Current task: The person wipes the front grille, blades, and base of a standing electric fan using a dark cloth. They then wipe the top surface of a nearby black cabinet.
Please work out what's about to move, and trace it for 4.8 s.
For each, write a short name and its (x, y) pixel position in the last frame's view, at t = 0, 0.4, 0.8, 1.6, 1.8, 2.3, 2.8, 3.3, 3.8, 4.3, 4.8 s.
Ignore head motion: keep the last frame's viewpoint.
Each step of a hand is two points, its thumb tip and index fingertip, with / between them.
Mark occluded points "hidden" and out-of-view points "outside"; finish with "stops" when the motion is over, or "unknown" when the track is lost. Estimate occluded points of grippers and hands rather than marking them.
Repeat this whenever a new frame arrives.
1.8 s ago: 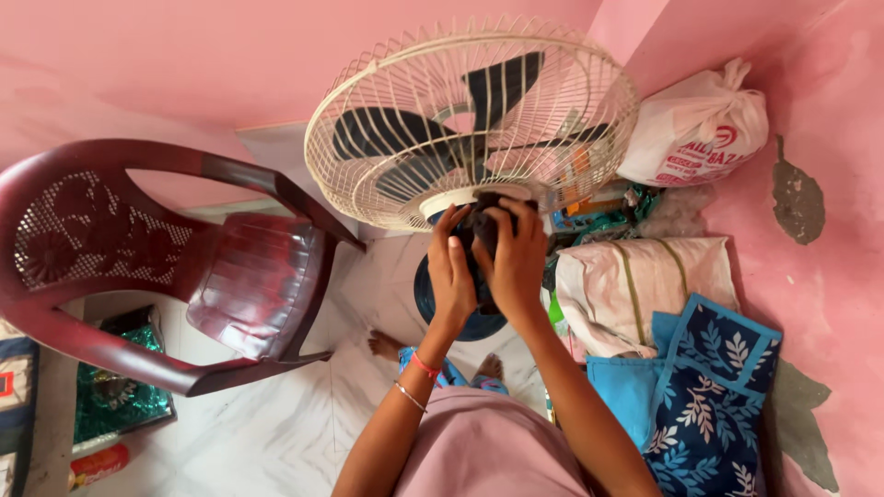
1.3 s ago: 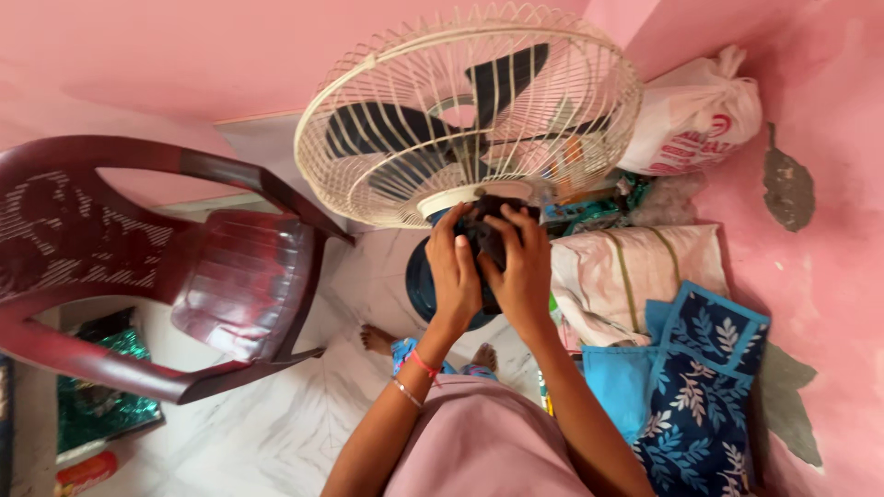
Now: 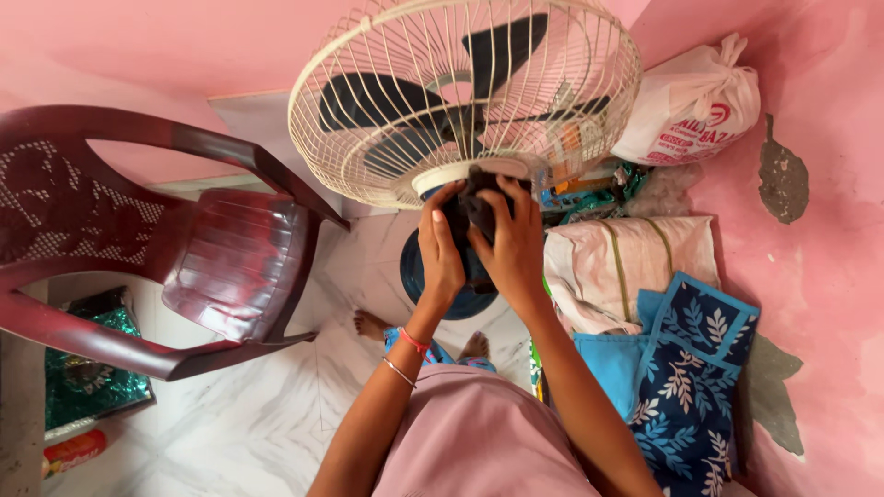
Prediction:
black cloth: (483, 204) (498, 265) (484, 212) (491, 226) (491, 225) (498, 264) (502, 232) (482, 237) (488, 254) (534, 247) (531, 238)
left hand: (435, 210)/(456, 187) (434, 217)/(463, 199) (453, 218)/(456, 194) (456, 228)/(456, 199) (454, 227)/(456, 199) (451, 237)/(464, 202) (446, 232)/(462, 203) (433, 238)/(454, 204) (429, 238)/(453, 208) (495, 289)/(483, 257) (450, 273)/(452, 249)
right hand: (474, 226)/(485, 193) (484, 282)/(493, 250) (476, 233)/(487, 200) (487, 236)/(499, 207) (487, 239)/(500, 208) (496, 283)/(503, 253) (508, 225)/(520, 201) (483, 256)/(488, 225) (504, 256)/(499, 228) (587, 228)/(553, 215) (595, 222)/(566, 203)

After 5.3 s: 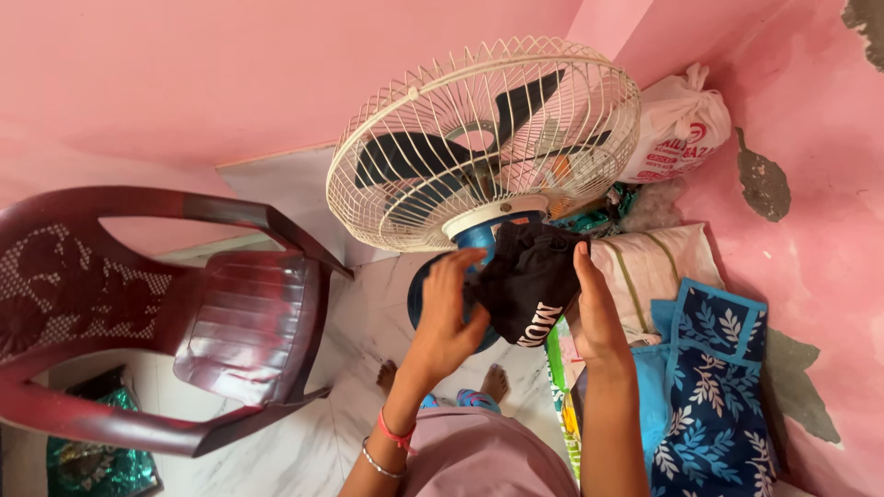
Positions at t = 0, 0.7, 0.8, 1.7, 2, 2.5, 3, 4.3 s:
black cloth: (529, 282) (527, 255) (524, 258) (563, 289) (582, 287) (643, 288) (706, 265) (668, 244)
left hand: (475, 312)/(480, 257) (496, 315)/(490, 295) (519, 345)/(513, 320) (551, 352)/(568, 339) (546, 332)/(544, 330) (536, 332)/(516, 292) (614, 355)/(597, 329) (577, 332)/(595, 303)
right hand: (582, 247)/(545, 241) (583, 263)/(541, 247) (582, 268)/(539, 250) (628, 288)/(583, 249) (608, 274)/(590, 245) (732, 297)/(732, 224) (782, 254)/(743, 212) (750, 240)/(702, 204)

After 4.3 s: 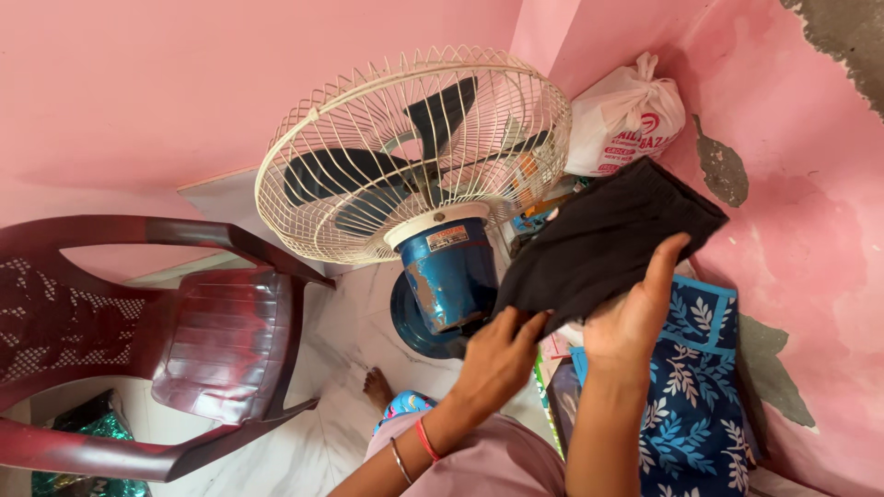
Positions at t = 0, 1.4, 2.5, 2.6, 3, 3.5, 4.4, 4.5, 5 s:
black cloth: (608, 246) (470, 287) (471, 255) (473, 254) (477, 265) (449, 263) (450, 269) (453, 267) (486, 259)
left hand: (531, 338)/(545, 308) (421, 270)/(468, 257) (391, 272)/(372, 251) (376, 243)/(350, 216) (367, 164)/(331, 123) (373, 174)/(354, 140) (381, 188)/(364, 160) (383, 190)/(367, 164) (381, 186)/(373, 166)
right hand: (678, 240)/(637, 204) (517, 254)/(551, 220) (416, 277)/(442, 226) (427, 270)/(458, 222) (473, 243)/(497, 218) (389, 266)/(418, 231) (396, 271)/(435, 233) (400, 271)/(434, 235) (495, 243)/(510, 233)

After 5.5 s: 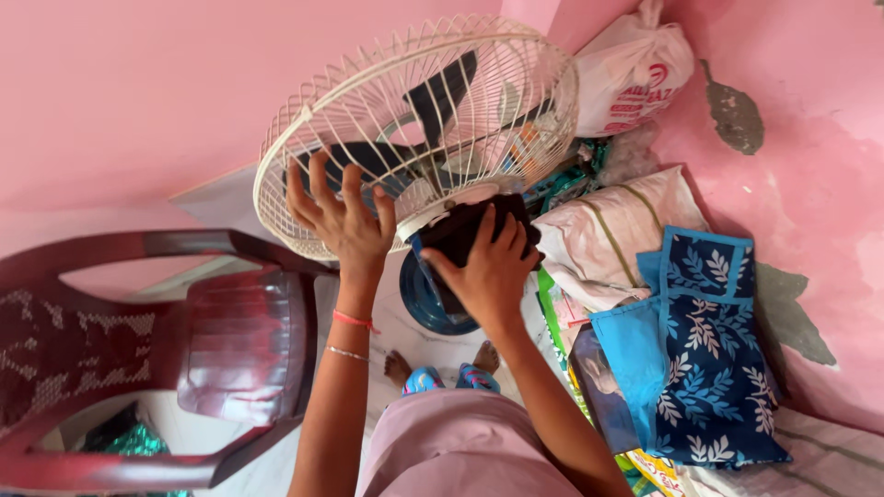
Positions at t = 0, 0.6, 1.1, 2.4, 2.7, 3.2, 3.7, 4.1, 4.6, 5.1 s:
black cloth: (478, 243) (477, 245) (505, 244) (476, 271) (493, 260) (496, 254) (481, 234) (445, 255) (473, 251) (488, 244)
left hand: (372, 184)/(356, 169) (373, 188)/(354, 171) (373, 187)/(357, 168) (363, 204)/(341, 170) (364, 201)/(343, 169) (351, 204)/(328, 183) (355, 197)/(333, 176) (356, 197)/(338, 173) (354, 213)/(340, 187) (350, 204)/(332, 186)
right hand: (430, 255)/(495, 213) (447, 244)/(496, 209) (498, 225)/(513, 208) (421, 247)/(481, 226) (447, 237)/(493, 213) (510, 213)/(510, 213) (460, 206)/(488, 188) (388, 235)/(417, 212) (441, 221)/(472, 201) (499, 201)/(503, 213)

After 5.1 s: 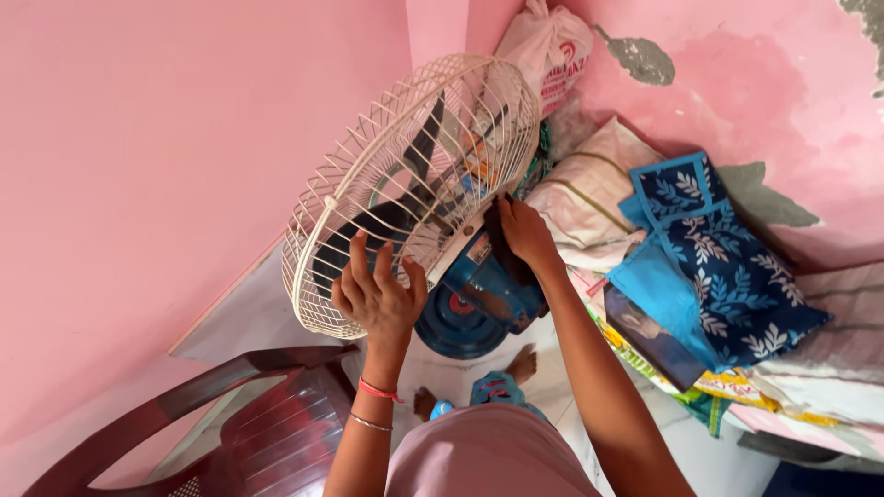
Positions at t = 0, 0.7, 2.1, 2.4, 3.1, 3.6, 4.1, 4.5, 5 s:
black cloth: (508, 240) (506, 261) (510, 233) (513, 239) (513, 264) (514, 257) (552, 255) (529, 268) (502, 275)
right hand: (502, 200)/(506, 210) (451, 262)/(470, 226) (473, 223)/(492, 196) (500, 210)/(503, 208) (457, 274)/(478, 236) (465, 246)/(492, 218) (523, 223)/(521, 221) (506, 229)/(520, 217) (445, 283)/(466, 248)

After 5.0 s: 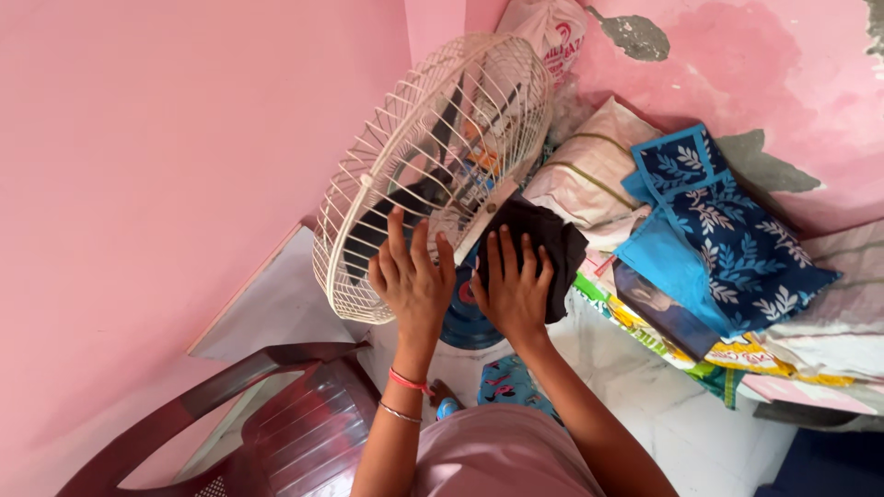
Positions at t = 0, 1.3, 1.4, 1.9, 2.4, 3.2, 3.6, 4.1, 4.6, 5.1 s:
black cloth: (533, 258) (541, 252) (555, 255) (544, 267) (539, 252) (548, 273) (559, 267) (556, 263) (557, 267) (570, 269)
right hand: (477, 270)/(496, 233) (528, 212)/(529, 206) (524, 214)/(537, 212) (480, 273)/(514, 248) (491, 216)/(529, 190) (539, 230)/(528, 206) (510, 254)/(550, 224) (505, 246)/(546, 217) (534, 216)/(527, 213) (555, 217)/(562, 236)

